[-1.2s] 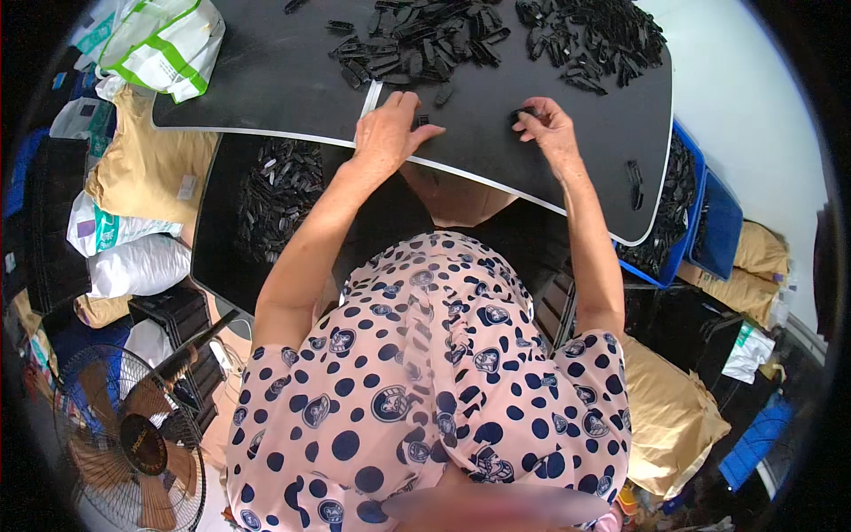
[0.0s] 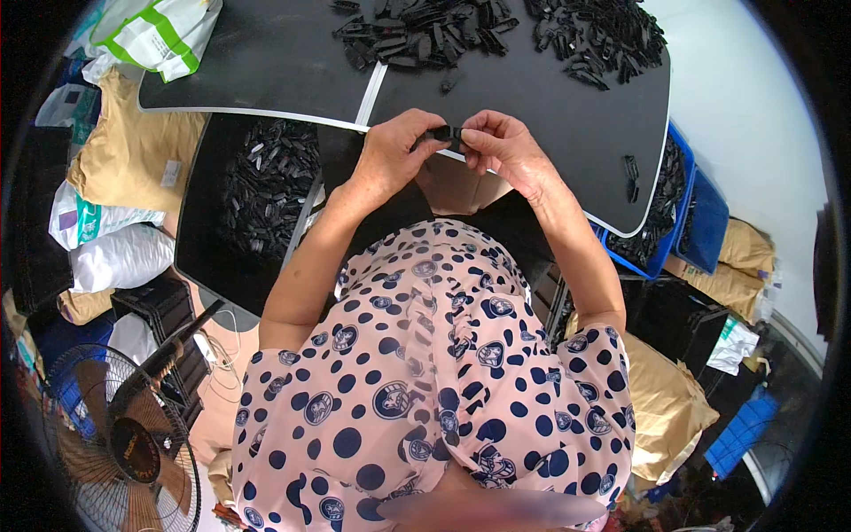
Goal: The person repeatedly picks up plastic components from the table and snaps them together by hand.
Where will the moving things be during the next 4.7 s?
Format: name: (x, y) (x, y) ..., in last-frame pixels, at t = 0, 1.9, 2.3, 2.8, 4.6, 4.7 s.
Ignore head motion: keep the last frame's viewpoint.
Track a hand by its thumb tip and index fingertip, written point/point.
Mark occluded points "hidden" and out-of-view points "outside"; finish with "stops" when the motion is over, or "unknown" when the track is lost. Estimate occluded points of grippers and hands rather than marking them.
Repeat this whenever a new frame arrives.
black plastic clip shell: (449, 82) (449, 82) (437, 76) (428, 94) (473, 155) (475, 150)
black slotted clip piece: hidden (568, 68) (559, 124) (552, 113) (486, 171) (487, 169)
left hand: (440, 143)/(439, 125) (419, 92)/(417, 79) (432, 90)/(423, 80) (424, 105)/(420, 86) (469, 160)/(472, 145) (473, 159)/(474, 146)
right hand: (468, 130)/(463, 131) (582, 79)/(580, 69) (569, 119)/(569, 110) (550, 118)/(558, 110) (483, 153)/(479, 159) (485, 150)/(479, 157)

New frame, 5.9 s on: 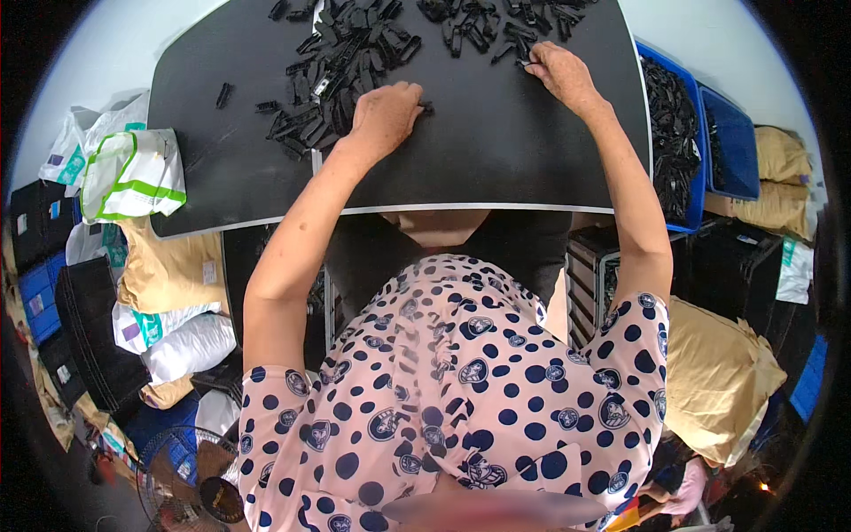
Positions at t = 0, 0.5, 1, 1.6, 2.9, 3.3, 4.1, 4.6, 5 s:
black plastic clip shell: (425, 108) (427, 121) (428, 138) (398, 178) hidden hidden hidden hidden hidden
black slotted clip piece: (525, 64) (486, 100) (445, 139) (409, 176) hidden hidden hidden hidden hidden
black plastic clip shell: hidden hidden hidden (380, 140) (380, 140) (377, 136) (370, 151) (366, 149) (351, 157)
black slotted clip piece: hidden hidden hidden hidden hidden hidden (459, 62) (447, 103) (447, 103)
left hand: (415, 104)/(410, 96) (405, 119)/(420, 112) (431, 150)/(433, 131) (398, 183)/(394, 171) (278, 222)/(262, 210) (380, 144)/(367, 129) (374, 157)/(366, 147) (372, 155)/(362, 144) (358, 165)/(352, 154)
right hand: (532, 64)/(536, 55) (487, 107)/(488, 95) (462, 132)/(454, 125) (420, 168)/(429, 170) (528, 58)/(522, 38) (492, 73)/(497, 69) (475, 45)/(480, 52) (477, 81)/(477, 78) (399, 141)/(388, 124)

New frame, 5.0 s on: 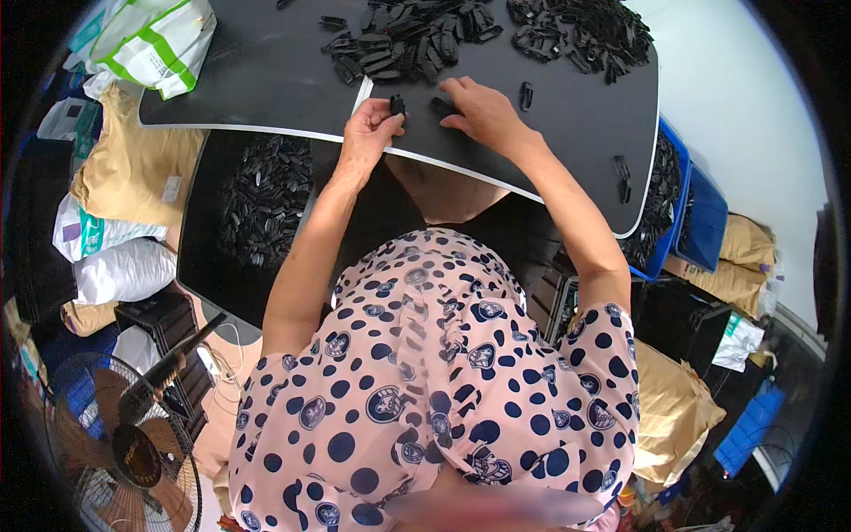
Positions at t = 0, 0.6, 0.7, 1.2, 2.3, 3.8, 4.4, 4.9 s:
black plastic clip shell: (396, 106) (436, 119) (443, 122) (442, 135) (459, 150) hidden hidden hidden
black slotted clip piece: (444, 106) (462, 117) (464, 121) (460, 136) (476, 156) hidden hidden hidden
black slotted clip piece: (525, 96) (525, 96) (525, 96) (525, 96) (525, 96) (472, 97) (469, 131) (477, 154)
black plastic clip shell: hidden hidden hidden hidden hidden (448, 96) (454, 127) (469, 143)
left hand: (400, 117)/(396, 105) (436, 132)/(435, 113) (442, 135)/(442, 116) (441, 145)/(444, 128) (454, 146)/(465, 137) (439, 106)/(440, 88) (450, 135)/(456, 116) (462, 150)/(467, 137)
right hand: (450, 111)/(448, 90) (475, 115)/(477, 108) (477, 119)/(480, 111) (471, 133)/(471, 121) (491, 143)/(441, 165) (482, 106)/(473, 97) (476, 128)/(477, 133) (479, 141)/(457, 151)

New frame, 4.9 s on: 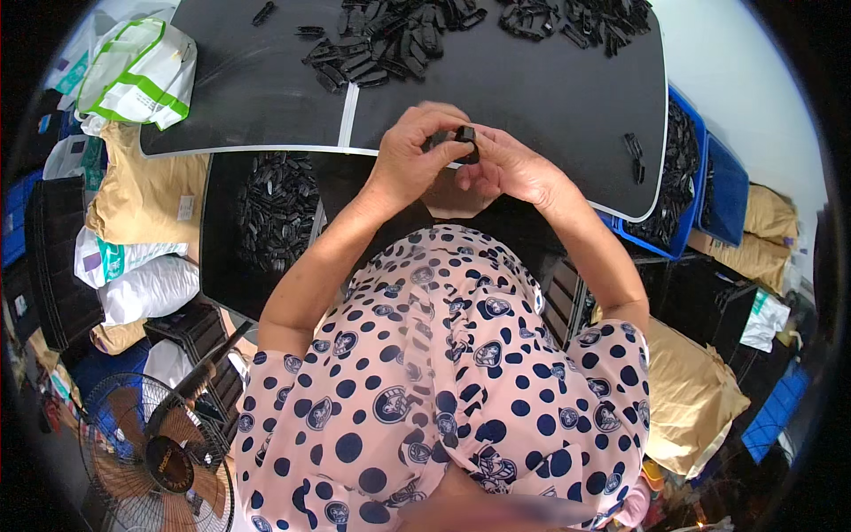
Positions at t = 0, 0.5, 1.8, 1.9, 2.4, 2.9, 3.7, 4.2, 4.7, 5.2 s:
black slotted clip piece: (471, 149) (386, 154) hidden hidden hidden hidden hidden hidden hidden hidden
black plastic clip shell: (463, 138) (378, 151) hidden hidden hidden hidden hidden hidden hidden hidden
black plastic clip shell: hidden hidden (406, 106) (413, 107) (425, 127) (440, 158) (431, 125) hidden hidden hidden
black slotted clip piece: hidden hidden (436, 102) (433, 106) (443, 126) (461, 170) (435, 133) hidden hidden hidden
black plastic clip shell: hidden hidden hidden hidden hidden hidden hidden (337, 75) (413, 112) (423, 122)
black slotted clip piece: hidden hidden (519, 35) (519, 35) (519, 35) (519, 35) (519, 35) (520, 31) (434, 112) (438, 122)
left hand: (455, 147)/(460, 132) (385, 154)/(393, 141) (402, 119)/(399, 94) (410, 122)/(409, 99) (423, 139)/(422, 115) (440, 167)/(437, 150) (414, 109)/(430, 111) (341, 88)/(338, 77) (413, 125)/(409, 105) (426, 132)/(422, 115)
right hand: (472, 135)/(452, 147) (399, 160)/(389, 170) (450, 101)/(443, 92) (446, 109)/(439, 98) (452, 127)/(454, 126) (453, 156)/(454, 164) (445, 121)/(432, 130) (518, 40)/(521, 25) (455, 107)/(447, 102) (458, 114)/(448, 113)

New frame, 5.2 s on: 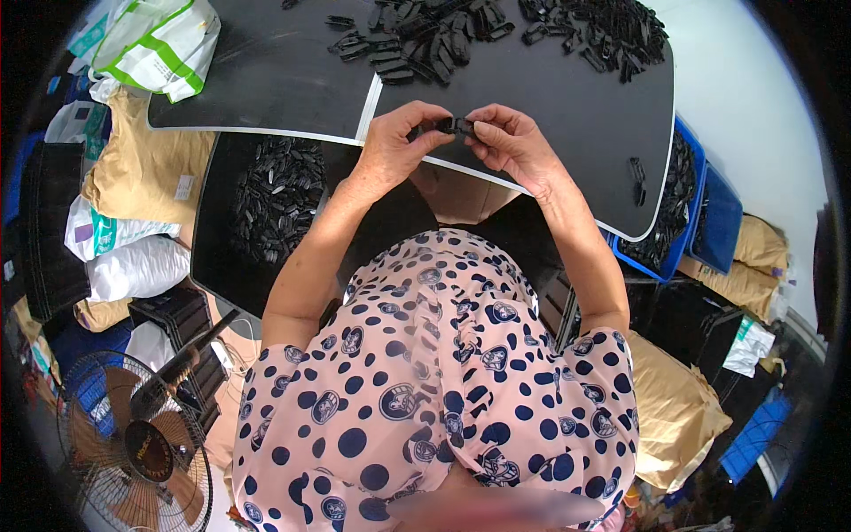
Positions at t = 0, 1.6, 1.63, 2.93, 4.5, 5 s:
black plastic clip shell: hidden (401, 79) (401, 79) (453, 118) (459, 128) (393, 100)
black slotted clip piece: hidden (542, 34) (539, 32) (472, 121) (467, 147) (395, 101)
left hand: (446, 135)/(444, 118) (268, 162)/(255, 149) (277, 153)/(264, 138) (451, 132)/(451, 112) (460, 139)/(465, 127) (407, 98)/(410, 92)
right hand: (480, 121)/(470, 119) (527, 38)/(544, 31) (525, 37)/(544, 31) (484, 119)/(473, 114) (477, 128)/(449, 149) (518, 32)/(521, 17)

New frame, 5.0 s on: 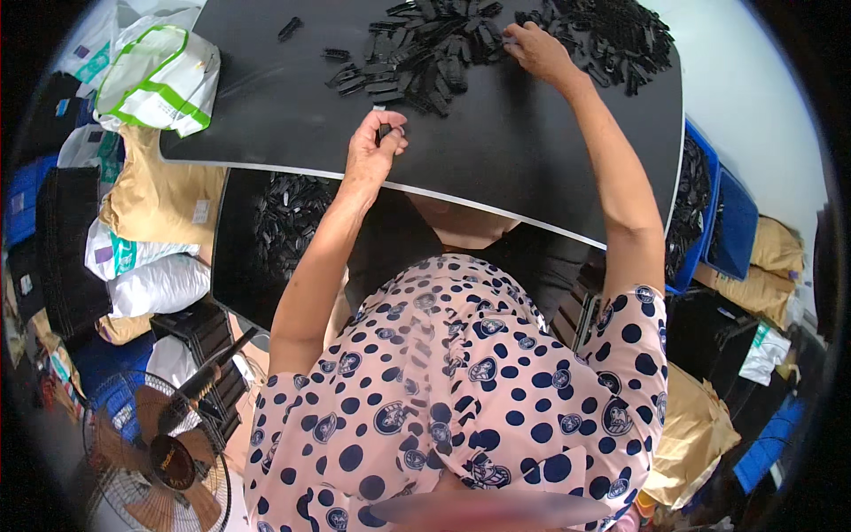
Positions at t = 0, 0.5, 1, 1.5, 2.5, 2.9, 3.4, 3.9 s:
black slotted clip piece: hidden (507, 67) (496, 125) (468, 144) (449, 160) (448, 182) (383, 185) hidden
black plastic clip shell: hidden hidden (388, 125) (398, 130) (436, 158) (433, 171) (378, 181) hidden
black plastic clip shell: hidden hidden (410, 111) (393, 110) stops
left hand: (397, 129)/(400, 122) (384, 106)/(381, 91) (371, 109)/(375, 99) (392, 132)/(400, 118) (435, 169)/(435, 150) (431, 187)/(431, 170) (384, 193)/(394, 183) (277, 225)/(266, 215)
right hand: (506, 45)/(507, 29) (507, 71)/(507, 71) (500, 119)/(491, 112) (478, 140)/(469, 135) (457, 155)/(455, 157) (443, 166)/(442, 174) (387, 190)/(377, 207) (479, 80)/(482, 55)

